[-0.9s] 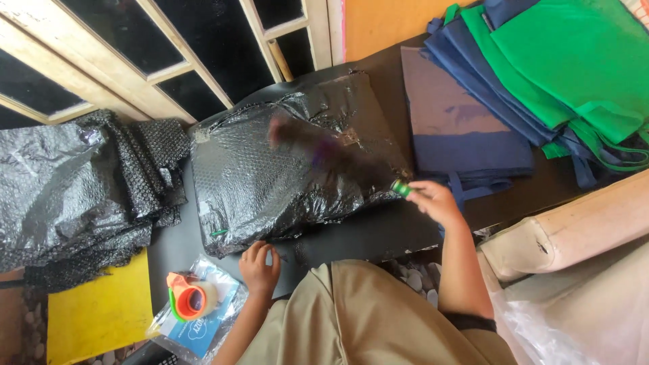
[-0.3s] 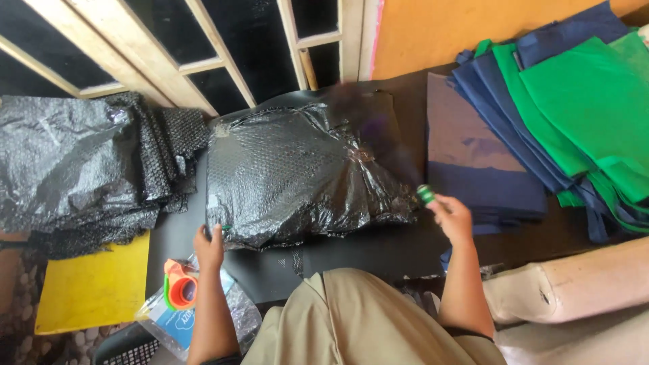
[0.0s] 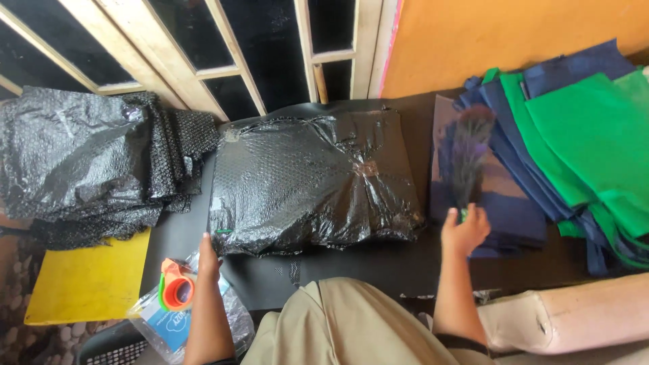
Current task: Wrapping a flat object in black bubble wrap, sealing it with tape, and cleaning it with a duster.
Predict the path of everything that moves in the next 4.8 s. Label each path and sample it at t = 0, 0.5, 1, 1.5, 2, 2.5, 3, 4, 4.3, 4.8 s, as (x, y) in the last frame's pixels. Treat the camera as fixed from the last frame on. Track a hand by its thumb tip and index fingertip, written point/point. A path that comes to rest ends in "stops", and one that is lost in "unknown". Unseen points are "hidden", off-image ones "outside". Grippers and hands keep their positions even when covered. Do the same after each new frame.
black bubble-wrapped package: (312, 182) (318, 208) (311, 197) stops
feather duster with green handle: (467, 167) (469, 169) (469, 169) (465, 166) (282, 224) (260, 207) (247, 206) (319, 175) (321, 205) (341, 202)
left hand: (205, 230)/(204, 238) (126, 264)/(168, 249) (240, 221)/(211, 213) (246, 231)/(223, 219) (245, 236)/(227, 233) (247, 236)/(223, 223) (249, 237)/(224, 224) (243, 235)/(224, 224) (246, 236)/(224, 224) (241, 237)/(235, 229)
right hand: (453, 209)/(471, 204) (499, 209)/(470, 199) (397, 206)/(414, 187) (457, 222)/(470, 214) (359, 222)/(348, 211) (336, 232)/(328, 214) (326, 237)/(322, 225) (347, 252)/(353, 240) (363, 268)/(365, 259) (401, 252)/(400, 243)

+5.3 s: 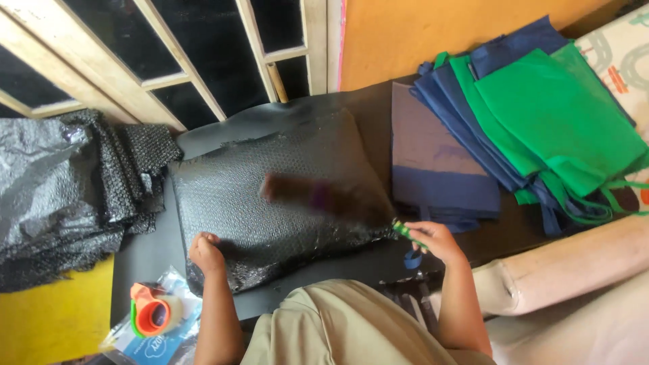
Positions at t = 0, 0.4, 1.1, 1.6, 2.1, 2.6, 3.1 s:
black bubble-wrapped package: (279, 198) (279, 198) (279, 198) (291, 202) (279, 217) outside outside
feather duster with green handle: (343, 206) (341, 204) (353, 172) (420, 140) (420, 140) hidden hidden
left hand: (208, 238)/(219, 242) (213, 260)/(218, 265) (191, 284)/(199, 284) (177, 244)/(180, 259) (178, 329)/(191, 323) outside outside
right hand: (414, 233)/(409, 225) (420, 223)/(415, 216) (421, 191)/(418, 184) (416, 172)/(419, 164) (359, 172)/(367, 164) outside/(183, 363) outside

